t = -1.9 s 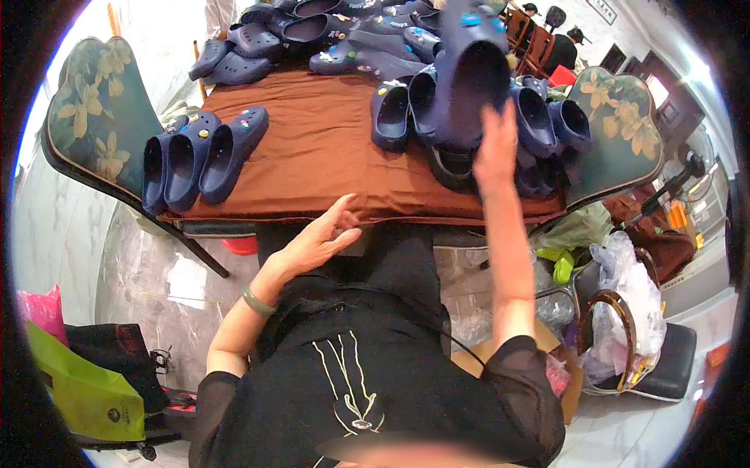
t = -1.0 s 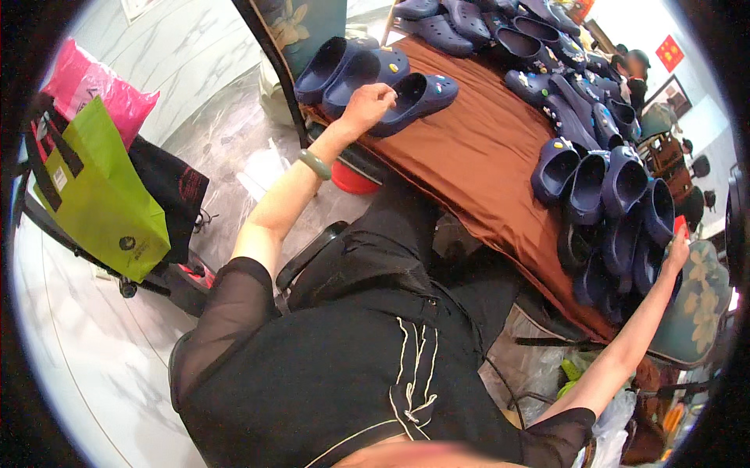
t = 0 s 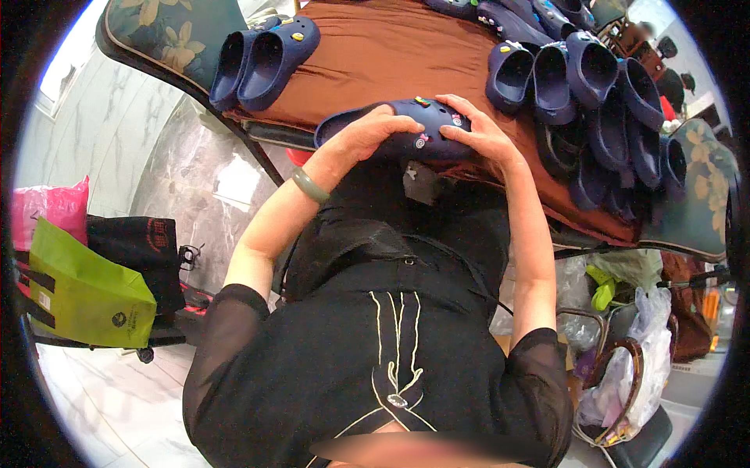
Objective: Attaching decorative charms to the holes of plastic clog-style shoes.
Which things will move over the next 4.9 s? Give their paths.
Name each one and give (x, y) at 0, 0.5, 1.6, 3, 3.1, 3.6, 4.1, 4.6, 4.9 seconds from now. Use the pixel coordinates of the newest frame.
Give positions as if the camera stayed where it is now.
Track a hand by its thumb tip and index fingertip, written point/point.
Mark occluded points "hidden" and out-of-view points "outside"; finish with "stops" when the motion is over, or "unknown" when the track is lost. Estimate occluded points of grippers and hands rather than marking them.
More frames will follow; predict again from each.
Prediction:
navy clog: (398, 130) (395, 130) (394, 135) (397, 133) (394, 133) (395, 129) (409, 111) stops
lollipop charm: (422, 140) (422, 137) (422, 140) (423, 142) (423, 139) (425, 128) (443, 108) (445, 112) (444, 116)
left hand: (420, 124)/(430, 119) (421, 125)/(429, 124) (419, 131)/(426, 128) (416, 126)/(422, 125) (415, 124)/(420, 124) (419, 110)/(423, 114) (435, 87)/(443, 94) (438, 91)/(444, 96) (439, 96)/(436, 102)
right hand: (445, 133)/(442, 100) (453, 111)/(450, 99) (420, 98)/(413, 98) (420, 99)/(418, 99) (419, 97)/(421, 98) (425, 90)/(429, 91) (442, 80)/(449, 81) (447, 82)/(453, 83) (444, 87)/(442, 83)

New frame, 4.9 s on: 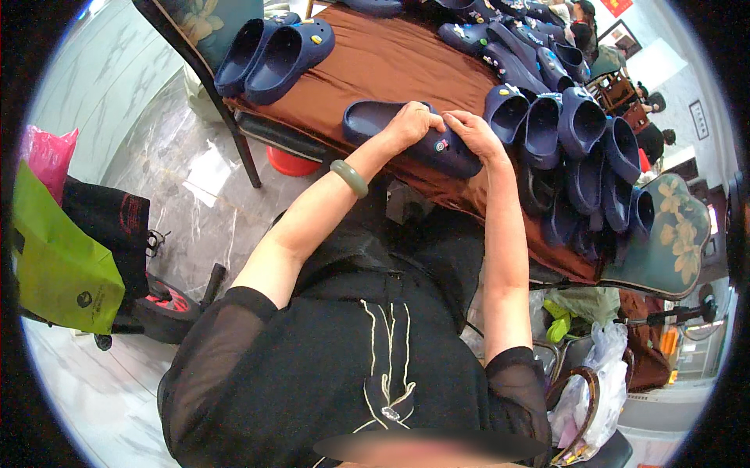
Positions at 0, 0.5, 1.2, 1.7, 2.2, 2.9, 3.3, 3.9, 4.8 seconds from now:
navy clog: (414, 137) (408, 135) (415, 136) (425, 107) (405, 88) (372, 111) (330, 96) (406, 130) (414, 139)
navy clog: (513, 66) (513, 66) (513, 66) (513, 66) (508, 61) (441, 65) (445, 104) (410, 72) (410, 72)
white airplane charm: hidden hidden hidden hidden (489, 51) (415, 26) (441, 51) stops
blue lettering charm: hidden hidden hidden hidden hidden (422, 33) (436, 71) hidden hidden
yellow and black charm: hidden hidden hidden (452, 103) (442, 104) (400, 96) (338, 64) (428, 108) (438, 111)
lollipop charm: (442, 145) (442, 148) (444, 142) (441, 123) (430, 130) (404, 124) (359, 87) (416, 151) (436, 143)
left hand: (439, 125)/(435, 130) (441, 131)/(439, 133) (444, 126)/(441, 130) (441, 107)/(437, 113) (436, 118)/(415, 116) (399, 110)/(401, 114) (349, 78)/(352, 81) (416, 136)/(421, 130) (438, 133)/(436, 132)
right hand: (444, 117)/(442, 113) (451, 116)/(453, 117) (453, 114)/(449, 114) (529, 75)/(528, 71) (534, 80)/(541, 71) (453, 62)/(455, 71) (463, 106)/(461, 108) (476, 102)/(458, 107) (437, 105)/(442, 110)

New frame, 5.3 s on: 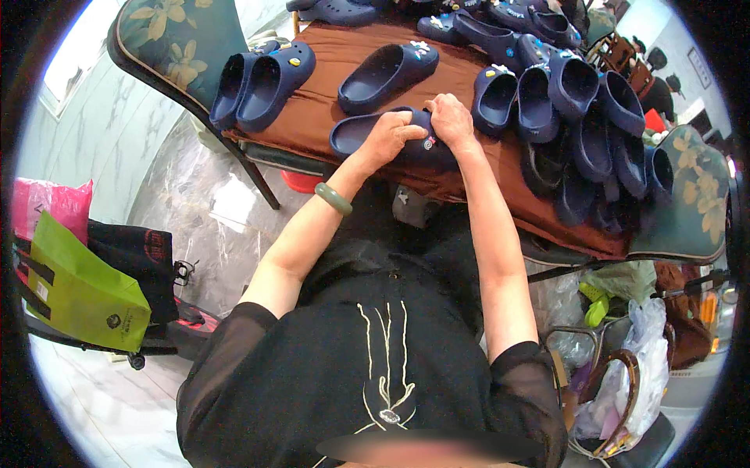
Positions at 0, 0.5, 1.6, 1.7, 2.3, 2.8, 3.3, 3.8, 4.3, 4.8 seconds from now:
navy clog: (398, 139) (398, 140) (393, 139) (394, 137) (402, 138) (401, 74) stops
navy clog: (388, 76) (388, 76) (388, 76) (388, 76) (388, 76) (388, 76) (384, 63) (372, 95) (378, 130) (374, 133)
white airplane charm: (420, 47) (420, 47) (420, 47) (420, 47) (420, 47) (420, 47) (421, 45) (442, 107) (440, 130) (432, 97)
blue lettering charm: hidden hidden hidden hidden hidden hidden hidden (399, 73) (400, 104) (393, 106)
lollipop charm: (430, 142) (430, 143) (434, 137) (438, 136) hidden hidden hidden hidden (431, 104) (431, 104)
lollipop charm: hidden hidden hidden hidden hidden hidden hidden (387, 108) (401, 128) (396, 140)
pale heart charm: hidden hidden hidden hidden hidden hidden hidden (412, 114) (420, 134) (417, 140)
left hand: (424, 131)/(423, 134) (424, 133)/(412, 135) (421, 119)/(422, 121) (423, 118)/(423, 120) (425, 121)/(428, 123) (419, 92)/(405, 96) (381, 67)/(376, 60) (343, 106)/(347, 92) (407, 111)/(404, 115) (397, 124)/(401, 124)
right hand: (427, 102)/(433, 104) (436, 94)/(438, 101) (419, 141)/(437, 133) (421, 140)/(440, 137) (438, 131)/(453, 139) (467, 96)/(467, 96) (395, 148)/(395, 142) (438, 93)/(442, 90) (431, 140)/(421, 114) (426, 101)/(437, 107)

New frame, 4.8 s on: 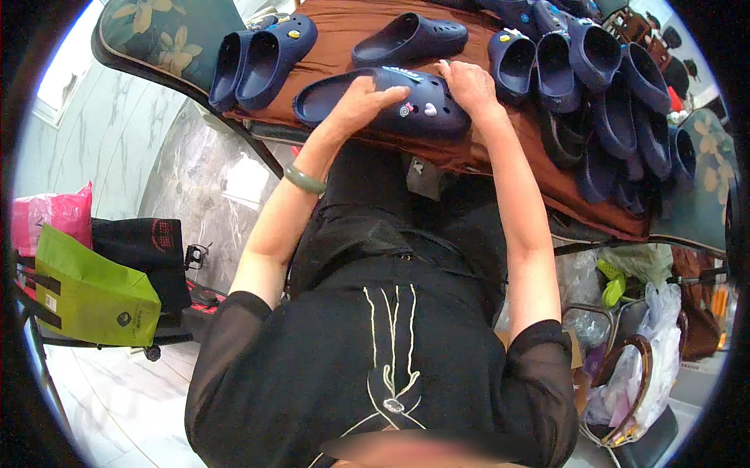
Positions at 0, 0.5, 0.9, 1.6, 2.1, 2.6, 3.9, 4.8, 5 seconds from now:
white airplane charm: (444, 64) (456, 78) (464, 88) (464, 88) (464, 88) (464, 88) (464, 88) (461, 75) (461, 71)
blue lettering charm: (402, 74) (403, 78) (404, 67) (457, 81) hidden hidden (462, 78) stops
lollipop charm: (407, 110) (403, 122) (403, 120) (412, 98) (412, 93) (417, 83) (486, 93) hidden hidden
left hand: (407, 93)/(412, 92) (403, 106)/(408, 99) (402, 104)/(403, 100) (410, 81)/(411, 84) (409, 80)/(410, 76) (416, 73)/(413, 69) (400, 97)/(403, 97) (408, 97)/(407, 98) (403, 94)/(401, 95)
right hand: (438, 68)/(450, 74) (420, 90)/(409, 65) (394, 67)/(402, 72) (452, 67)/(453, 64) (422, 85)/(422, 72) (424, 70)/(432, 68) (485, 91)/(489, 88) (464, 85)/(467, 74) (467, 74)/(467, 70)

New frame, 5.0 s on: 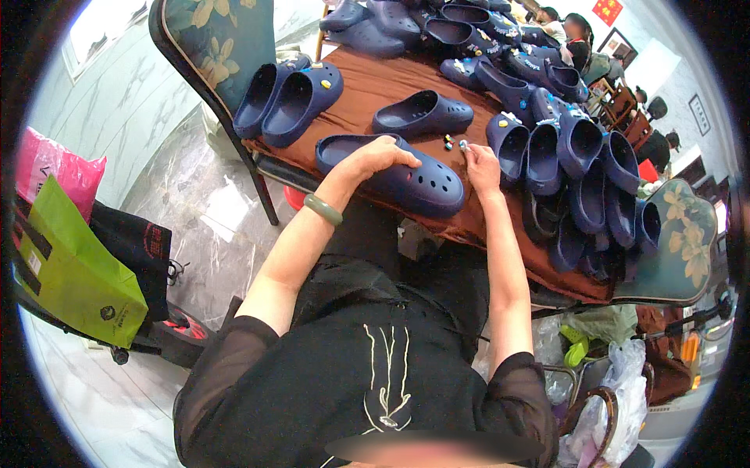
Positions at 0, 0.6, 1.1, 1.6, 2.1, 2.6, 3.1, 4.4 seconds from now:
white airplane charm: (464, 146) (458, 175) (449, 184) (445, 192) (450, 189) (447, 177) (448, 170) hidden
yellow and black charm: (448, 138) (448, 138) (448, 138) (448, 138) (448, 138) (448, 138) (450, 135) (411, 147)
left hand: (417, 161)/(414, 161) (419, 162)/(416, 163) (414, 172)/(415, 169) (407, 190)/(408, 182) (410, 182)/(410, 179) (410, 178)/(409, 175) (409, 175)/(409, 174) (411, 181)/(412, 175)
right hand: (469, 149)/(469, 146) (461, 179)/(460, 170) (453, 185)/(455, 177) (443, 193)/(454, 162) (454, 186)/(455, 168) (443, 170)/(444, 155) (452, 137)/(456, 131) (420, 150)/(416, 144)

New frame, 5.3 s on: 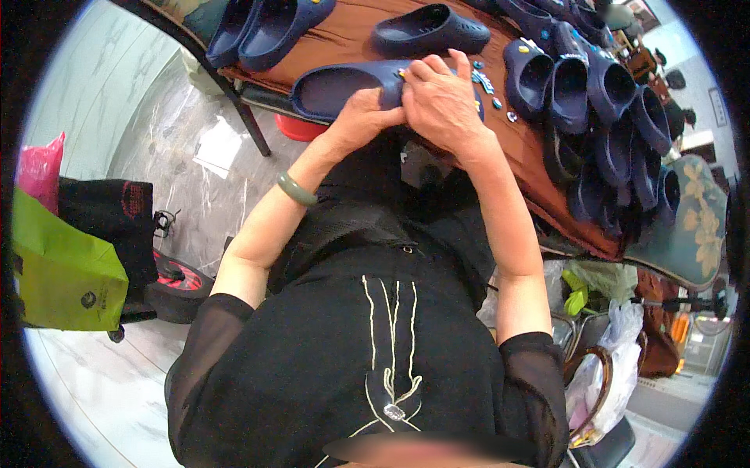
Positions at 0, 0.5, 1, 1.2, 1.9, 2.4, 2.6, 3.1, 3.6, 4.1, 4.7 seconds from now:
navy clog: (430, 32) (430, 32) (430, 32) (430, 32) (430, 32) (430, 32) (430, 32) (430, 32) (434, 29) (411, 70) (390, 89)
navy clog: (384, 94) (397, 91) (376, 71) (373, 75) (353, 74) (351, 78) (355, 73) (489, 35) (555, 25) (543, 43) (525, 35)
white airplane charm: hidden (467, 91) (425, 46) (427, 47) (421, 45) (422, 46) (423, 46) outside hidden hidden hidden
yellow and black charm: (402, 74) (418, 59) (369, 37) hidden hidden hidden hidden outside hidden hidden hidden
lollipop charm: hidden hidden hidden hidden (401, 61) (402, 60) (402, 60) (524, 23) hidden hidden hidden
left hand: (412, 112)/(410, 104) (422, 82)/(422, 84) (383, 51)/(384, 54) (384, 39)/(386, 50) (379, 37)/(383, 53) (384, 43)/(384, 57) (390, 54)/(392, 58) (501, 25)/(503, 36) (416, 40)/(414, 25) (389, 45)/(374, 58) (403, 69)/(409, 77)
right hand: (412, 91)/(414, 83) (483, 72)/(480, 66) (492, 103)/(495, 100) (495, 104)/(498, 101) (408, 69)/(409, 57) (396, 78)/(401, 57) (397, 86)/(403, 60) (438, 92)/(467, 66) (539, 24)/(567, 29) (500, 27)/(529, 32) (472, 81)/(474, 71)

